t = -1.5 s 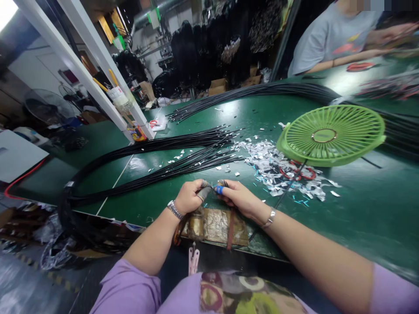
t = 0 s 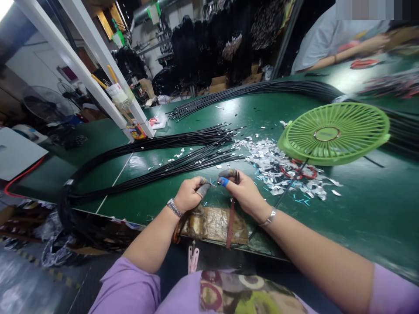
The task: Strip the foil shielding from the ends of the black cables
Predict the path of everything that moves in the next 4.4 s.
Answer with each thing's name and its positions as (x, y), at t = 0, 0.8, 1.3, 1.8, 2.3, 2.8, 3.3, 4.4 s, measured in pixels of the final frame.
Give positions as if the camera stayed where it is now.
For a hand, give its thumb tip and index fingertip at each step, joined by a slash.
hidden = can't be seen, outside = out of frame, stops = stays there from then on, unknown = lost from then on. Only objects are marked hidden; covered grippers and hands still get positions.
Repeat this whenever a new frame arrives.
small black snips with red-brown strap: (236, 186) (233, 186) (233, 187) (231, 187) (231, 191) stops
right hand: (215, 178)/(221, 178) (214, 181)/(220, 179) (215, 182)/(218, 177) (212, 183)/(218, 178) (219, 189)/(215, 185) (218, 185)/(212, 187) (214, 190)/(209, 195) (214, 187)/(215, 191)

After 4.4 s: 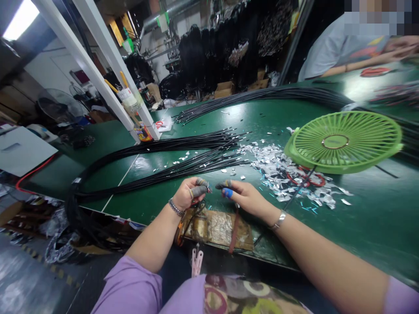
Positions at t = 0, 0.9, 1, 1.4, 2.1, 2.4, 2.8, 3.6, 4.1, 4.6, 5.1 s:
left hand: (209, 188)/(208, 191) (220, 196)/(217, 197) (220, 196)/(217, 197) (219, 199)/(216, 202) (211, 189)/(213, 188) (206, 191)/(212, 190) (206, 192)/(210, 192) (216, 188)/(210, 194) (219, 191)/(213, 196) (213, 187)/(213, 191) (220, 189)/(215, 195)
right hand: (219, 190)/(220, 195) (215, 196)/(219, 194) (214, 198)/(219, 194) (215, 193)/(220, 196) (218, 188)/(225, 194) (216, 189)/(223, 192) (219, 189)/(225, 193) (220, 192)/(221, 189) (215, 188)/(223, 191) (221, 179)/(223, 186) (215, 189)/(222, 191)

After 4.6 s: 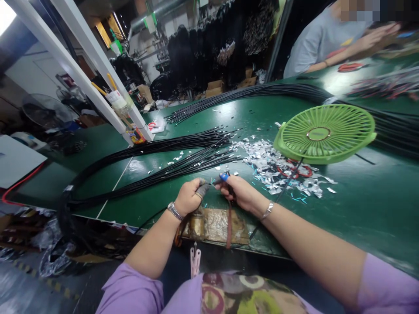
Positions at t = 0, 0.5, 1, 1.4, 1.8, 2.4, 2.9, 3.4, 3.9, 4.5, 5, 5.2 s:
left hand: (208, 186)/(208, 189) (214, 187)/(210, 193) (214, 189)/(211, 194) (213, 190)/(209, 194) (214, 189)/(210, 193) (216, 189)/(209, 194) (205, 180)/(201, 186) (207, 180)/(203, 186) (208, 180)/(203, 187) (204, 179)/(201, 185) (213, 189)/(208, 194) (212, 190)/(208, 196)
right hand: (214, 177)/(218, 184) (209, 187)/(216, 189) (211, 182)/(218, 189) (217, 189)/(224, 192) (218, 184)/(223, 188) (217, 179)/(224, 185) (214, 188)/(213, 193) (213, 188)/(212, 194) (213, 188)/(213, 195) (212, 187)/(216, 195) (212, 183)/(221, 187) (212, 184)/(221, 188)

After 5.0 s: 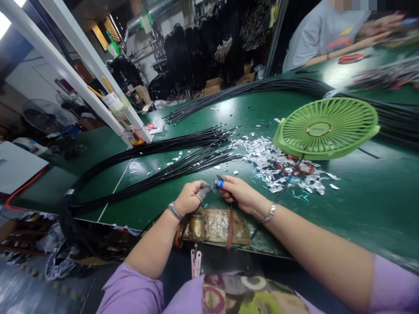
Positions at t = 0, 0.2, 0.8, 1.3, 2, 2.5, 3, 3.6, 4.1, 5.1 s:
small black snips with red-brown strap: (227, 188) (227, 188) (230, 189) (232, 188) (232, 190) (231, 194) (232, 191) (253, 170) (233, 193) (232, 192)
left hand: (212, 189)/(208, 194) (212, 190)/(208, 196) (213, 188)/(208, 193) (214, 188)/(208, 193) (214, 188)/(208, 193) (215, 196)/(206, 200) (216, 192)/(206, 197) (204, 182)/(202, 191) (219, 194)/(209, 196) (218, 190)/(208, 195)
right hand: (211, 183)/(221, 187) (212, 185)/(221, 188) (216, 186)/(220, 190) (216, 185)/(223, 189) (214, 185)/(225, 189) (212, 197)/(222, 198) (215, 190)/(224, 191) (231, 164)/(236, 169) (215, 193)/(226, 193) (210, 188)/(223, 191)

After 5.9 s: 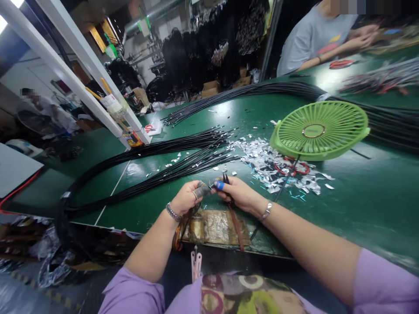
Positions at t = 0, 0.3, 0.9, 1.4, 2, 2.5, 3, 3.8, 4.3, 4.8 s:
small black snips with red-brown strap: (228, 188) (228, 187) (229, 189) (232, 195) (232, 196) (232, 195) (232, 195) (229, 195) (232, 193) (233, 196)
left hand: (214, 187)/(208, 193) (212, 187)/(206, 193) (210, 185)/(205, 192) (208, 185)/(204, 190) (208, 190)/(207, 190) (207, 190)/(209, 190) (209, 190)/(207, 191) (216, 203)/(214, 203) (214, 198)/(210, 196) (211, 196)/(209, 198)
right hand: (211, 184)/(215, 190) (211, 184)/(215, 190) (208, 183)/(215, 190) (214, 184)/(214, 191) (215, 191)/(219, 199) (216, 192)/(223, 199) (216, 192)/(224, 200) (206, 191)/(214, 195) (223, 196)/(219, 197) (221, 195)/(226, 198)

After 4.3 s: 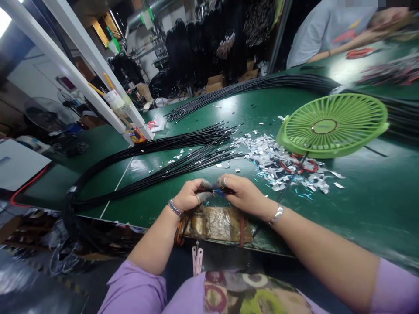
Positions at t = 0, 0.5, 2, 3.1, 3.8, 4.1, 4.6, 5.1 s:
small black snips with red-brown strap: (234, 190) (236, 193) (233, 189) (235, 189) (235, 181) (232, 184) (233, 185) (234, 181)
left hand: (216, 195)/(213, 192) (213, 193)/(212, 195) (216, 187)/(208, 192) (215, 185)/(207, 191) (210, 179)/(206, 186) (215, 183)/(207, 189) (218, 188)/(209, 192) (215, 183)/(207, 189)
right hand: (226, 193)/(221, 194) (223, 192)/(229, 195) (215, 188)/(223, 190) (215, 189)/(223, 191) (217, 181)/(217, 179) (215, 183)/(214, 181) (222, 187)/(216, 184) (220, 180)/(217, 179)

